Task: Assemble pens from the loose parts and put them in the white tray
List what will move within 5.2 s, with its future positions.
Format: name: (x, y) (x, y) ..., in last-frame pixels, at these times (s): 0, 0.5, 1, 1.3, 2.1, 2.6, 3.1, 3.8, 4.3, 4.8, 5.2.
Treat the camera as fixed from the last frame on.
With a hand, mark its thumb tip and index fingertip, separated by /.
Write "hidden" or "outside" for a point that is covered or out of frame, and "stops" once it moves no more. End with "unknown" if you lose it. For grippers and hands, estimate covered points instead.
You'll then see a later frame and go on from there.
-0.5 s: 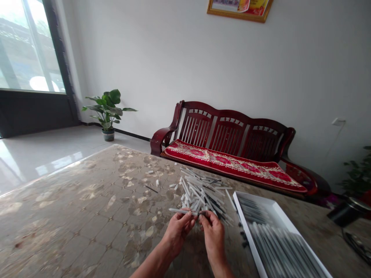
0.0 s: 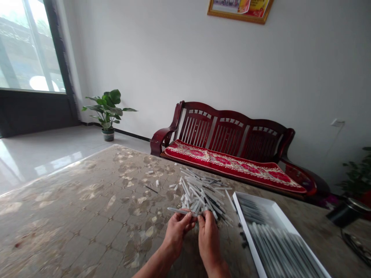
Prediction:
translucent grey pen: (181, 212) (184, 214) (185, 215) (186, 216) (189, 216) (188, 210) (195, 215) (203, 219) (202, 222) (202, 217) (227, 223)
left hand: (193, 214)/(190, 214) (196, 216)/(193, 216) (197, 217)/(193, 218) (198, 218)/(194, 218) (198, 217)/(194, 219) (192, 214)/(194, 216) (192, 219)/(196, 216) (196, 222)/(200, 221) (194, 225)/(199, 223) (194, 222)/(196, 214) (194, 221)/(192, 210)
right hand: (201, 214)/(198, 219) (201, 215)/(199, 224) (202, 216)/(198, 227) (203, 217)/(199, 228) (200, 218)/(196, 230) (217, 215)/(213, 213) (216, 215)/(215, 210) (212, 215)/(213, 214) (210, 219)/(211, 219) (206, 220)/(204, 216) (229, 218)/(226, 220)

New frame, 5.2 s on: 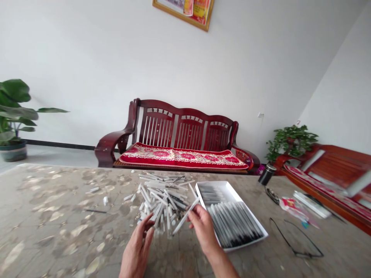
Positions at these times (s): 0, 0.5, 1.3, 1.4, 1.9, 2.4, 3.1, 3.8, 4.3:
translucent grey pen: (185, 216) (248, 217) hidden hidden hidden hidden hidden hidden hidden
translucent grey pen: hidden hidden hidden hidden (147, 216) (132, 214) (120, 222) (118, 225) (122, 222)
left hand: (153, 228)/(152, 216) (145, 221)/(145, 216) (141, 220)/(144, 217) (141, 220)/(143, 217) (142, 221)/(145, 216) (141, 218)/(144, 217) (130, 215)/(132, 222) (127, 217)/(128, 223) (132, 215)/(132, 222)
right hand: (187, 211)/(186, 213) (238, 203)/(239, 200) (178, 212)/(172, 211) (173, 212)/(164, 211) (159, 216)/(152, 218) (160, 220)/(157, 222) unknown

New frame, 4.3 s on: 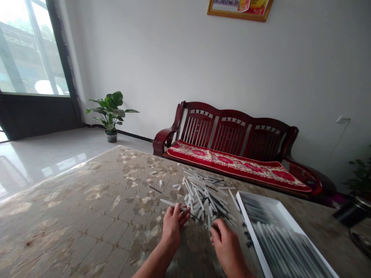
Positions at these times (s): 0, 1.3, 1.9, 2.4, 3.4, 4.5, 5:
translucent grey pen: (173, 205) (184, 211) (184, 212) (185, 212) (187, 212) (181, 208) (163, 201)
left hand: (181, 201)/(180, 207) (193, 212)/(192, 212) (196, 212)/(193, 212) (197, 213)/(193, 213) (199, 215)/(196, 215) (192, 208)/(189, 208) (173, 198)/(174, 202)
right hand: (211, 226)/(211, 232) (220, 219)/(218, 216) (203, 216)/(202, 215) (203, 215)/(202, 216) (205, 215)/(203, 223) (204, 211)/(200, 220) (190, 228)/(183, 226)

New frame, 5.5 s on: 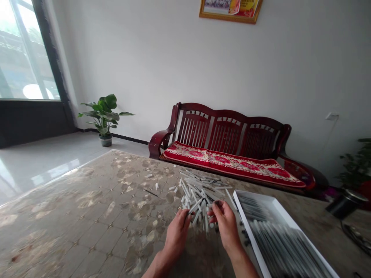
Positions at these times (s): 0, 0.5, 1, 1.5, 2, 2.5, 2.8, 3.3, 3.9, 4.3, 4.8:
translucent grey pen: (192, 211) (203, 214) (203, 219) (205, 223) (212, 220) (296, 249) (294, 251) hidden hidden hidden hidden
translucent grey pen: hidden hidden hidden hidden hidden hidden hidden hidden hidden (192, 213) (196, 229)
left hand: (189, 215)/(193, 215) (194, 219)/(198, 219) (194, 222)/(198, 224) (198, 227)/(200, 230) (203, 230)/(205, 226) (189, 217)/(191, 214) (185, 214)/(187, 211) (185, 214)/(188, 211) (187, 214)/(189, 212) (189, 213)/(190, 213) (194, 215)/(195, 223)
right hand: (212, 204)/(212, 205) (214, 208)/(212, 209) (211, 213)/(210, 216) (213, 217)/(213, 218) (213, 219)/(211, 221) (288, 232)/(285, 235) (288, 240)/(286, 242) (238, 227)/(235, 228) (199, 215)/(195, 220) (196, 220)/(195, 224) (201, 231)/(192, 226)

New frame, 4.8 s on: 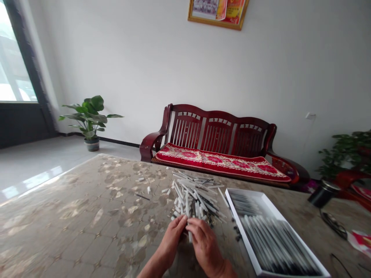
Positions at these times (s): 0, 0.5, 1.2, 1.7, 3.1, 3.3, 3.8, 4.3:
translucent grey pen: (189, 229) (167, 208) (160, 209) (162, 208) (172, 209) (172, 211) (175, 213) (177, 213)
thin black ink refill: hidden (192, 219) (189, 223) (186, 224) hidden hidden hidden hidden
left hand: (186, 216)/(188, 223) (173, 207)/(171, 208) (164, 206)/(161, 208) (168, 205)/(164, 208) (179, 209)/(176, 207) (179, 210)/(176, 210) (183, 211)/(178, 212) (186, 211)/(180, 212)
right hand: (193, 231)/(184, 227) (199, 230)/(193, 230) (205, 236)/(201, 236) (204, 235)/(200, 235) (215, 226)/(209, 221) (213, 219)/(207, 217) (195, 216)/(194, 215) (195, 217)/(194, 216)

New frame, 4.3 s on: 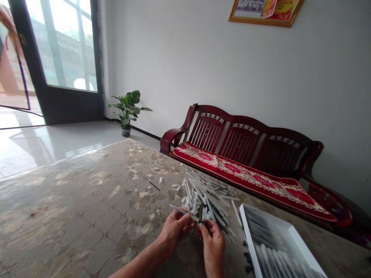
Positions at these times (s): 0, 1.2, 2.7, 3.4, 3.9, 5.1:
translucent grey pen: (183, 212) (187, 217) (187, 218) (188, 219) (192, 226) (185, 215)
left hand: (193, 213)/(186, 212) (194, 218)/(190, 218) (196, 219)/(192, 221) (196, 220)/(192, 221) (199, 225)/(199, 225) (188, 211)/(186, 211)
right hand: (201, 223)/(200, 222) (203, 225)/(198, 227) (203, 228)/(197, 236) (201, 228)/(197, 239) (212, 226)/(205, 230) (213, 233)/(209, 226)

